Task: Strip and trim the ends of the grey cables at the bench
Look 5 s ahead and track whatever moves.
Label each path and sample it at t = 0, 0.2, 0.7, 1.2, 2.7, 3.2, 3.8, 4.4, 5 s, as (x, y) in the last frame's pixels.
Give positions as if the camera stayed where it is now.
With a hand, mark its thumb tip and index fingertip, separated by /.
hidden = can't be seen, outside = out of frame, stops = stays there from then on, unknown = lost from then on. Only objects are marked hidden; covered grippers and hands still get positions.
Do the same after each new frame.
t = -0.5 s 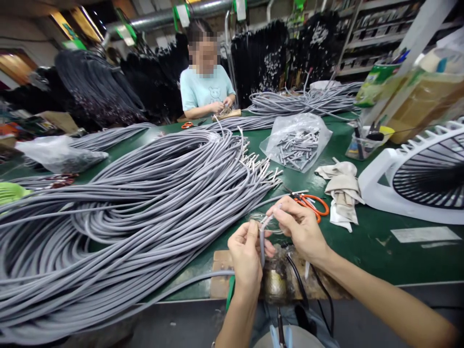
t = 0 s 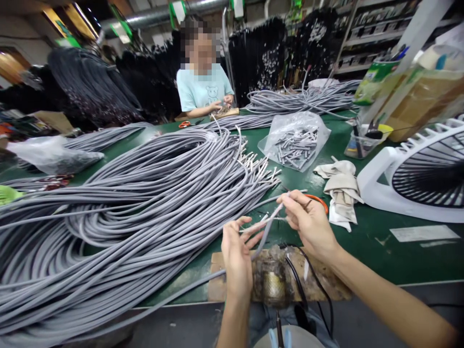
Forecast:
left hand: (242, 223)/(245, 227) (267, 231)/(260, 215) (261, 227)/(260, 219) (265, 233)/(260, 226) (264, 236)/(259, 231) (260, 239)/(259, 238) (258, 240)/(258, 236) (262, 240)/(262, 238) (257, 239)/(257, 236)
right hand: (281, 198)/(276, 205) (283, 201)/(284, 191) (273, 223)/(271, 225) (269, 223)/(268, 234) unknown

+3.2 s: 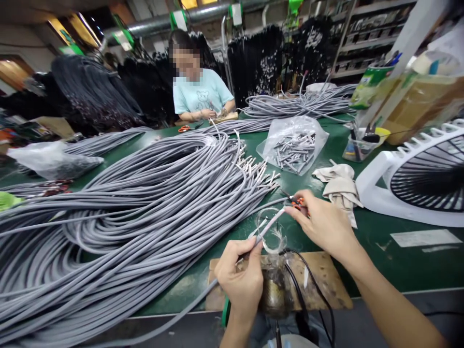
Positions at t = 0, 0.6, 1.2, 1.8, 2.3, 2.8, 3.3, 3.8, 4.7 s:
grey cable: (210, 286) (209, 284) (210, 284) (207, 287) (213, 286) (221, 286) (221, 287) (224, 285) (219, 273)
thin black pick tool: hidden hidden hidden hidden hidden (327, 182) hidden hidden (290, 245)
left hand: (258, 245)/(257, 245) (257, 246)/(256, 243) (260, 246)/(260, 245) (255, 245)/(255, 242) (259, 247)/(268, 238) (264, 251)/(264, 255) (267, 249)/(261, 231) (263, 234)/(264, 222) (254, 228)/(259, 234)
right hand: (289, 204)/(296, 199) (275, 229)/(271, 231) (268, 229)/(273, 245) (276, 229)/(273, 237) (271, 224)/(277, 240) (314, 181)/(312, 197) (266, 239)/(266, 237) (269, 231)/(267, 236) (266, 231)/(270, 238)

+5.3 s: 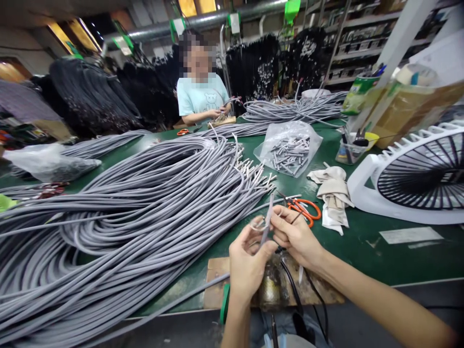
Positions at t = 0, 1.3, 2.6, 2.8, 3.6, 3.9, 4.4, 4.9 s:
grey cable: (220, 278) (217, 280) (217, 277) (211, 276) (218, 273) (212, 286) (217, 278) (220, 272)
thin black pick tool: (295, 218) (298, 244) (299, 246) (305, 251) (300, 237) (298, 238) (295, 238) (291, 239)
left hand: (267, 236)/(253, 218) (259, 233)/(256, 233) (256, 238)/(266, 242) (246, 233)/(256, 239) (270, 244)/(254, 213) (260, 236)/(256, 221) (253, 226)/(257, 223) (255, 233)/(260, 225)
right hand: (271, 213)/(274, 222) (272, 229)/(268, 217) (274, 226)/(270, 226) (273, 231)/(270, 234) (271, 226)/(265, 223) (270, 231)/(265, 226) (274, 221)/(266, 227) (272, 231)/(267, 238)

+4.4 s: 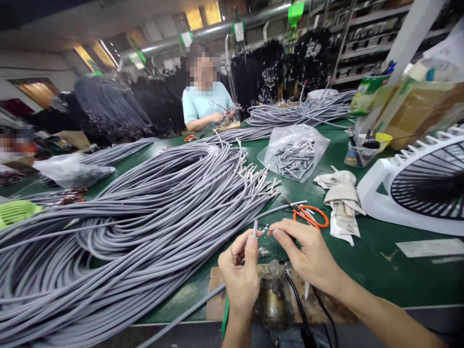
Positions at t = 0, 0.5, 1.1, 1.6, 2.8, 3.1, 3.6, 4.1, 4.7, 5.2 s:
grey cable: (216, 291) (219, 284) (219, 285) (217, 285) (224, 278) (223, 274) (225, 280) (221, 280) (213, 295) (219, 287)
thin black pick tool: (297, 251) (294, 251) (295, 249) (294, 251) hidden hidden (296, 213) (305, 216) hidden hidden
left hand: (254, 236)/(259, 232) (256, 243)/(262, 234) (254, 243)/(261, 229) (252, 244)/(260, 233) (273, 245)/(277, 245) (274, 254)/(279, 252) (279, 253)/(286, 254) (274, 251)/(279, 242) (254, 246)/(238, 227) (263, 253)/(270, 244)
right hand: (276, 231)/(267, 237) (274, 242)/(269, 249) (271, 241)/(276, 258) (269, 244)/(279, 263) (287, 232)/(282, 236) (277, 233)/(284, 240) (284, 227)/(287, 235) (290, 225)/(292, 233) (285, 237)/(281, 227) (281, 242)/(273, 249)

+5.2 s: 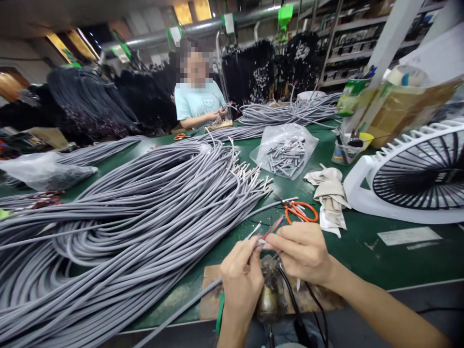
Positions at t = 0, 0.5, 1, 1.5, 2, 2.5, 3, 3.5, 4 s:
grey cable: (213, 285) (221, 289) (214, 295) (203, 298) (213, 288) (203, 298) (198, 300) (202, 299) (190, 308)
orange-handled scissors: (297, 211) (297, 211) (292, 214) (288, 243) (287, 255) (274, 238) (268, 236) (269, 232) (264, 254)
left hand: (257, 249)/(263, 240) (267, 254)/(267, 244) (257, 249)/(253, 240) (248, 262)/(253, 271) (257, 265)/(273, 279) (247, 250)/(255, 256) (220, 244)/(228, 252) (238, 246)/(242, 245) (237, 260)/(238, 271)
right hand: (274, 238)/(266, 244) (281, 215)/(284, 225) (303, 213)/(298, 212) (275, 243)/(284, 233) (276, 265)/(295, 255) (252, 258)/(260, 238) (249, 241)/(265, 235) (249, 241)/(264, 233) (263, 250)/(268, 246)

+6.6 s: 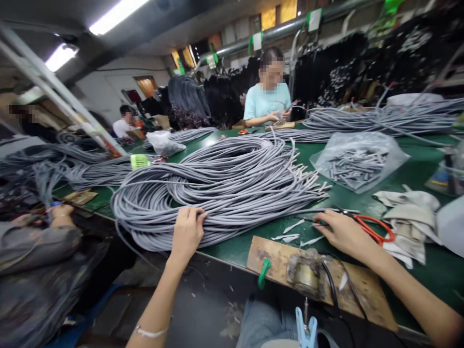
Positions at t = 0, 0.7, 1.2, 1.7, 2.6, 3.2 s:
grey cable: (149, 263) (189, 268) (245, 248) (263, 235) (256, 234) (253, 231)
thin black pick tool: hidden hidden (359, 214) (362, 223) (327, 233) (323, 235)
left hand: (204, 214)/(205, 215) (222, 277)/(230, 273) (285, 239)/(295, 230) (308, 226)/(315, 222) (298, 221)/(301, 212) (297, 221)/(298, 216)
right hand: (316, 223)/(315, 224) (246, 218)/(242, 210) (324, 200)/(321, 187) (318, 210)/(317, 215) (312, 220)/(310, 233) (311, 223)/(308, 232)

